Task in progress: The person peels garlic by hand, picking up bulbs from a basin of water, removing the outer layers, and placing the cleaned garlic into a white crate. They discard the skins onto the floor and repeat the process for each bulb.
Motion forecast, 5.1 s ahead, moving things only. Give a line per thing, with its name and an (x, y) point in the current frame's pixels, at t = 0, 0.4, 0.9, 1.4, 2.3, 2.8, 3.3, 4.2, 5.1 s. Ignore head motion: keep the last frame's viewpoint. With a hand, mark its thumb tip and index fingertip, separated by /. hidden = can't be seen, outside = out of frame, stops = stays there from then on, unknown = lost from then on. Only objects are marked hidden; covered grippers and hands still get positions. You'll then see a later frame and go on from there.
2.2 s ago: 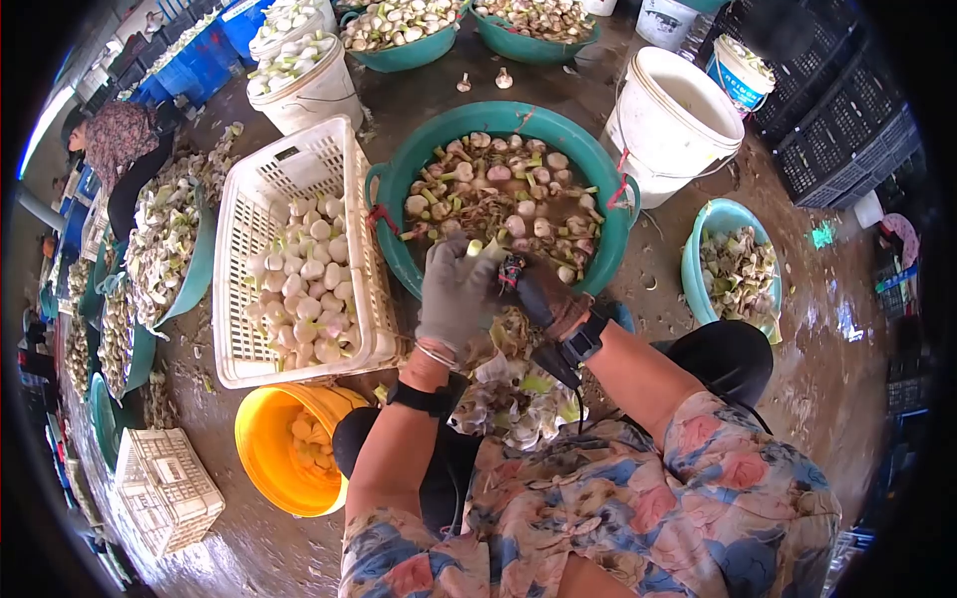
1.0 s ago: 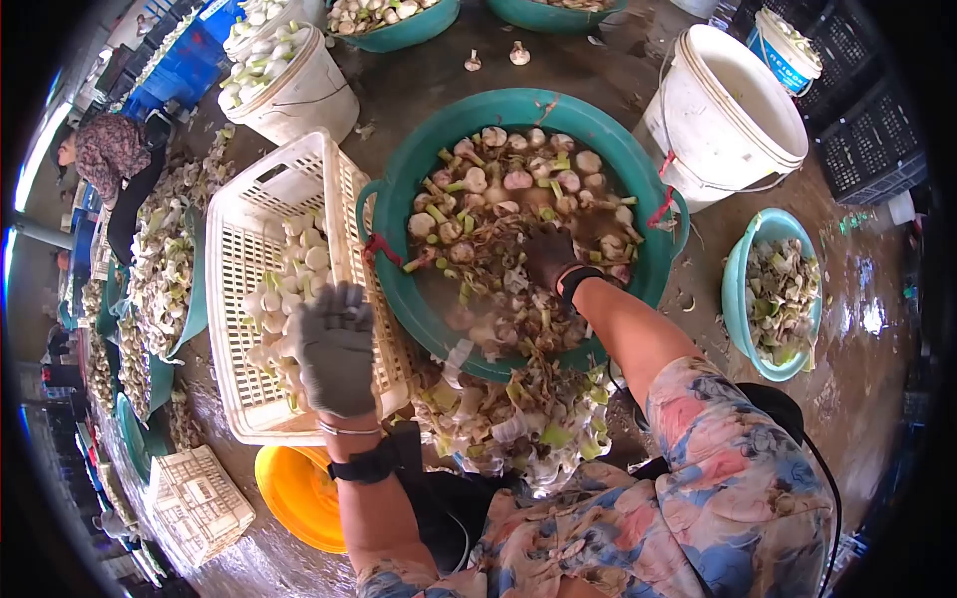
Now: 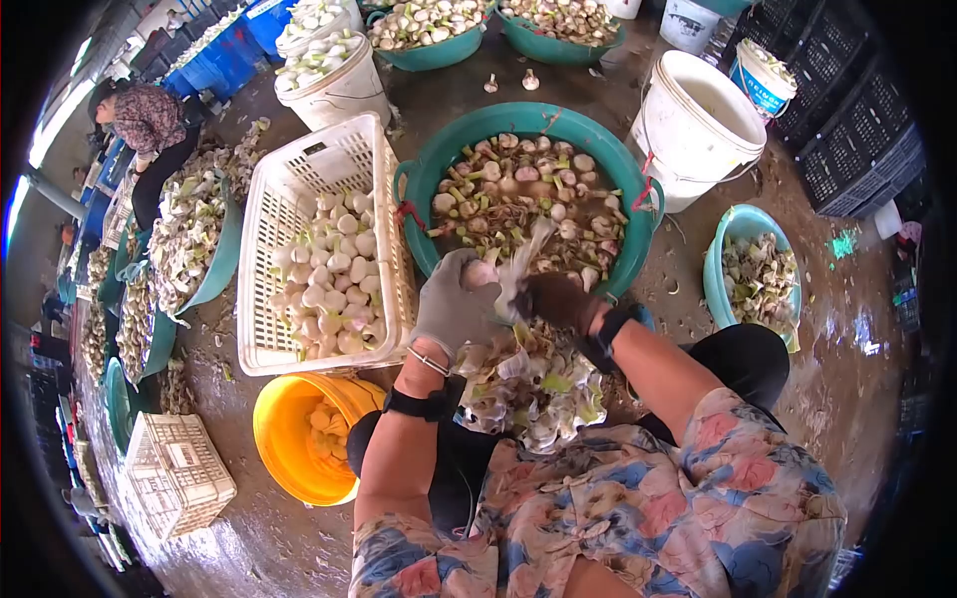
garlic bulb: (478, 275) (489, 281) (488, 272) (487, 256) (423, 235) hidden hidden hidden hidden
large garlic bulb with green stem: hidden hidden hidden hidden hidden hidden (493, 224) (492, 250) (500, 247)
left hand: (497, 290)/(477, 258) (499, 297)/(482, 256) (490, 274)/(489, 252) (469, 242)/(467, 241) (387, 219)/(413, 210) (399, 210)/(415, 206) (507, 244)/(476, 198) (509, 268)/(487, 230) (519, 266)/(487, 226)
right hand: (517, 287)/(512, 289) (509, 265)/(501, 260) (517, 272)/(509, 270) (521, 258)/(506, 250) (505, 311)/(505, 302) (551, 203)/(549, 196) (528, 203)/(518, 205) (530, 247)/(522, 250) (527, 256)/(518, 255)

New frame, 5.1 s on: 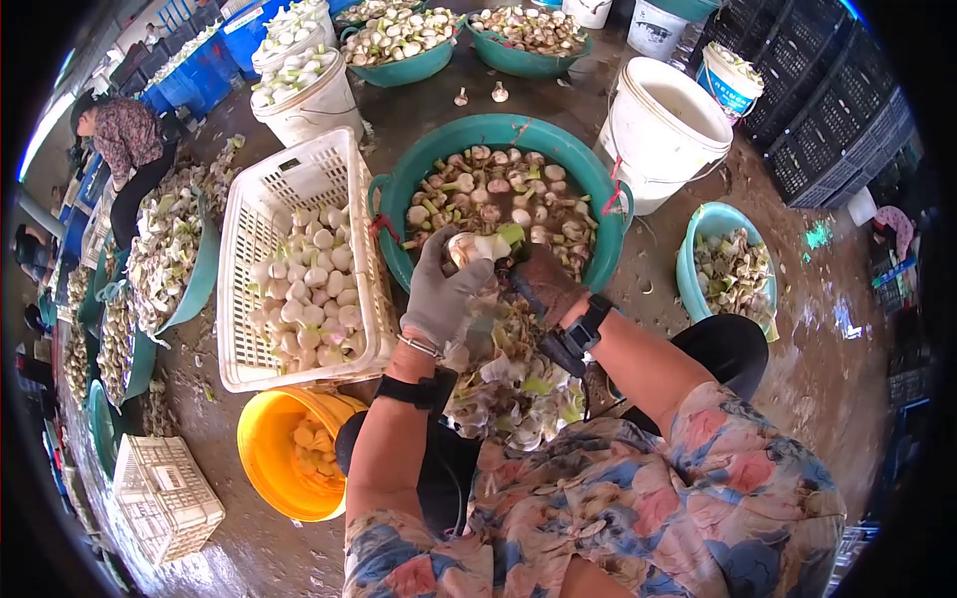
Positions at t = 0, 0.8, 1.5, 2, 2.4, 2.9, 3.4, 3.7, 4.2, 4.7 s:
large garlic bulb with green stem: (474, 251) (478, 258) (491, 257) (481, 253) (479, 264) (468, 248) (477, 243) (484, 244) (473, 240) (625, 103)
left hand: (493, 268)/(461, 232) (479, 256)/(470, 240) (484, 262)/(480, 253) (453, 239)/(470, 225) (454, 249)/(456, 246) (444, 243)/(447, 236) (475, 252)/(464, 239) (475, 256)/(468, 241) (436, 241)/(459, 227) (470, 236)/(476, 235)
right hand: (501, 260)/(492, 259) (507, 250)/(501, 241) (512, 265)/(500, 261) (511, 356)/(505, 343) (517, 253)/(515, 250) (519, 311)/(519, 304) (496, 270)/(507, 254) (512, 260)/(517, 246) (514, 331)/(517, 315) (636, 108)/(613, 111)

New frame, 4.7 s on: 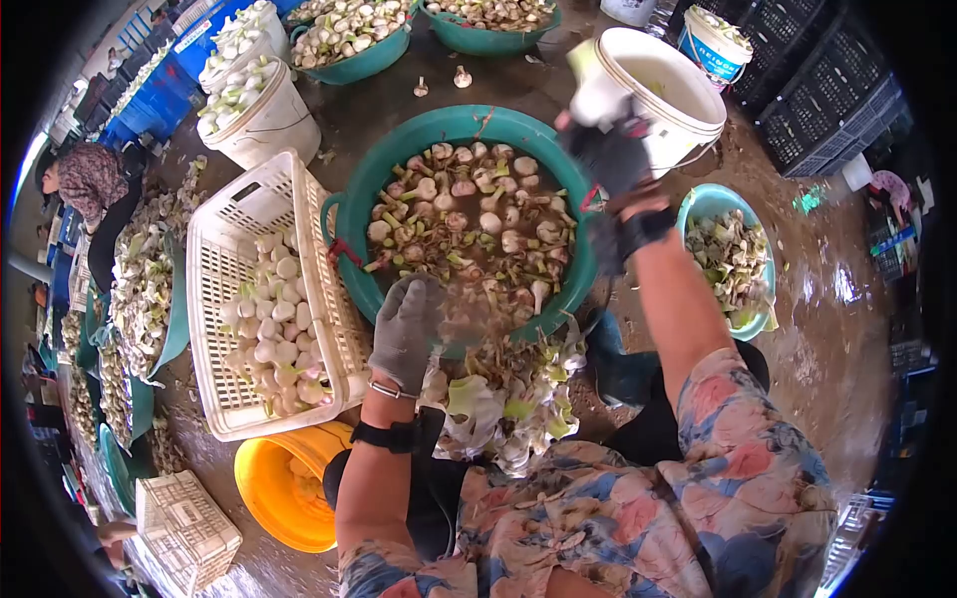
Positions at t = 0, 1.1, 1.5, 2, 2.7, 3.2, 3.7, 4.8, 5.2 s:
garlic bulb: hidden (446, 294) (426, 322) (412, 336) (443, 320) (476, 309) (466, 329) hidden hidden
left hand: (417, 284)/(426, 276) (459, 314)/(426, 282) (439, 359)/(391, 324) (427, 370)/(395, 339) (449, 333)/(451, 319) (484, 326)/(454, 299) (468, 341)/(463, 321) (285, 293)/(315, 280) (377, 256)/(393, 252)
right hand: (611, 104)/(580, 110) (471, 286)/(469, 264) (466, 323)/(447, 303) (449, 341)/(436, 325) (475, 312)/(460, 297) (486, 322)/(476, 320) (488, 350)/(487, 333) (501, 222)/(510, 226) (500, 236)/(509, 230)

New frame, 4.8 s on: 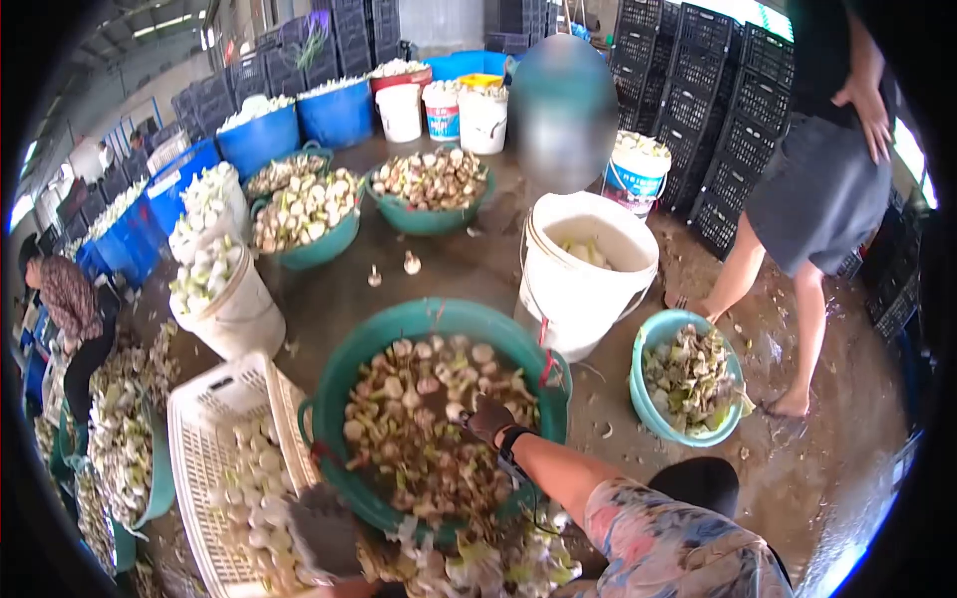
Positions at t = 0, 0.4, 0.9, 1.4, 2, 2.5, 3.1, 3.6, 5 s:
garlic bulb: hidden (465, 410) (402, 489) (434, 527) (438, 526) (441, 520) (451, 526) (465, 525) (279, 495)
left hand: (282, 502)/(306, 487) (363, 475)/(376, 467) (415, 499)/(403, 480) (455, 543)/(418, 504) (430, 543)/(426, 510) (419, 518)/(434, 513) (422, 516)/(450, 516) (451, 520)/(444, 509) (257, 512)/(283, 488)
right hand: (468, 414)/(476, 416) (469, 424)/(476, 416) (433, 489)/(423, 480) (450, 508)/(446, 507) (459, 510)/(451, 508) (463, 510)/(452, 500) (480, 511)/(462, 507) (472, 512)/(466, 510) (448, 492)/(438, 485)

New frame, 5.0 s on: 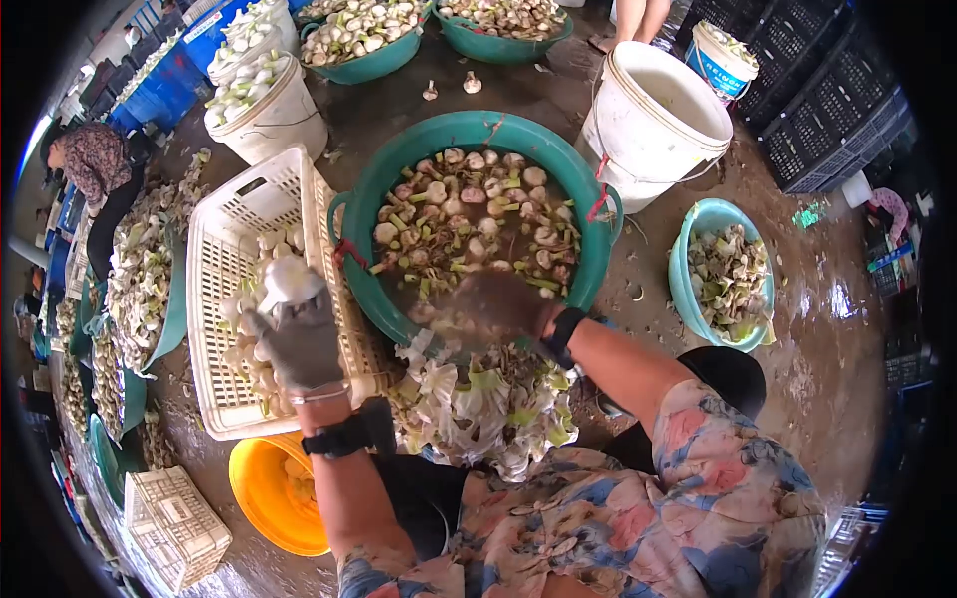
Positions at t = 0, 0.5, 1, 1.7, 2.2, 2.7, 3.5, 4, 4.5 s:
garlic bulb: hidden (544, 261) (462, 294) (462, 326) (470, 323) (473, 320) (467, 321) (470, 333) (457, 338)
left hand: (261, 302)/(296, 274) (391, 263)/(402, 257) (478, 313)/(451, 267) (475, 337)/(461, 312) (446, 307)/(473, 313) (463, 318)/(474, 328) (488, 324)/(467, 294) (448, 319)/(471, 301) (434, 311)/(453, 301)
right hand: (474, 303)/(466, 293) (542, 227)/(545, 226) (478, 279)/(470, 278) (487, 317)/(484, 315) (505, 313)/(493, 312) (510, 310)/(501, 318) (503, 319)/(488, 319) (507, 337)/(491, 325) (475, 392)/(472, 391)

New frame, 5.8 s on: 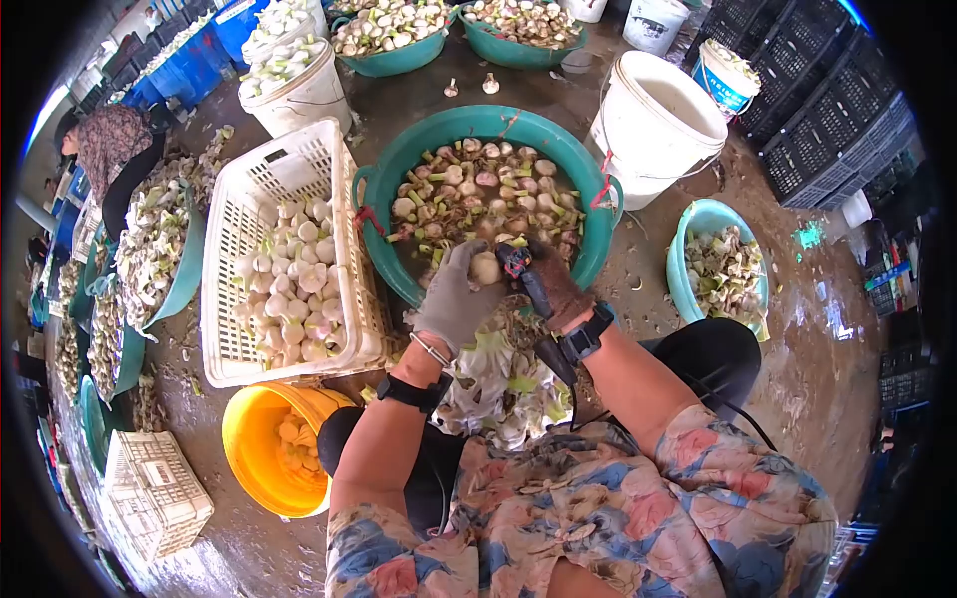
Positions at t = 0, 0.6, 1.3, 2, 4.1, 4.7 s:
garlic bulb: hidden hidden hidden hidden (486, 196) (483, 255)
left hand: (500, 287)/(480, 244) (458, 254)/(478, 259) (448, 239)/(464, 229) (316, 225)/(346, 218) (459, 223)/(463, 232) (476, 260)/(454, 227)
right hand: (505, 247)/(500, 253) (506, 278)/(497, 269) (512, 275)/(517, 270) (499, 223)/(505, 219) (494, 208)/(492, 204) (499, 220)/(489, 231)

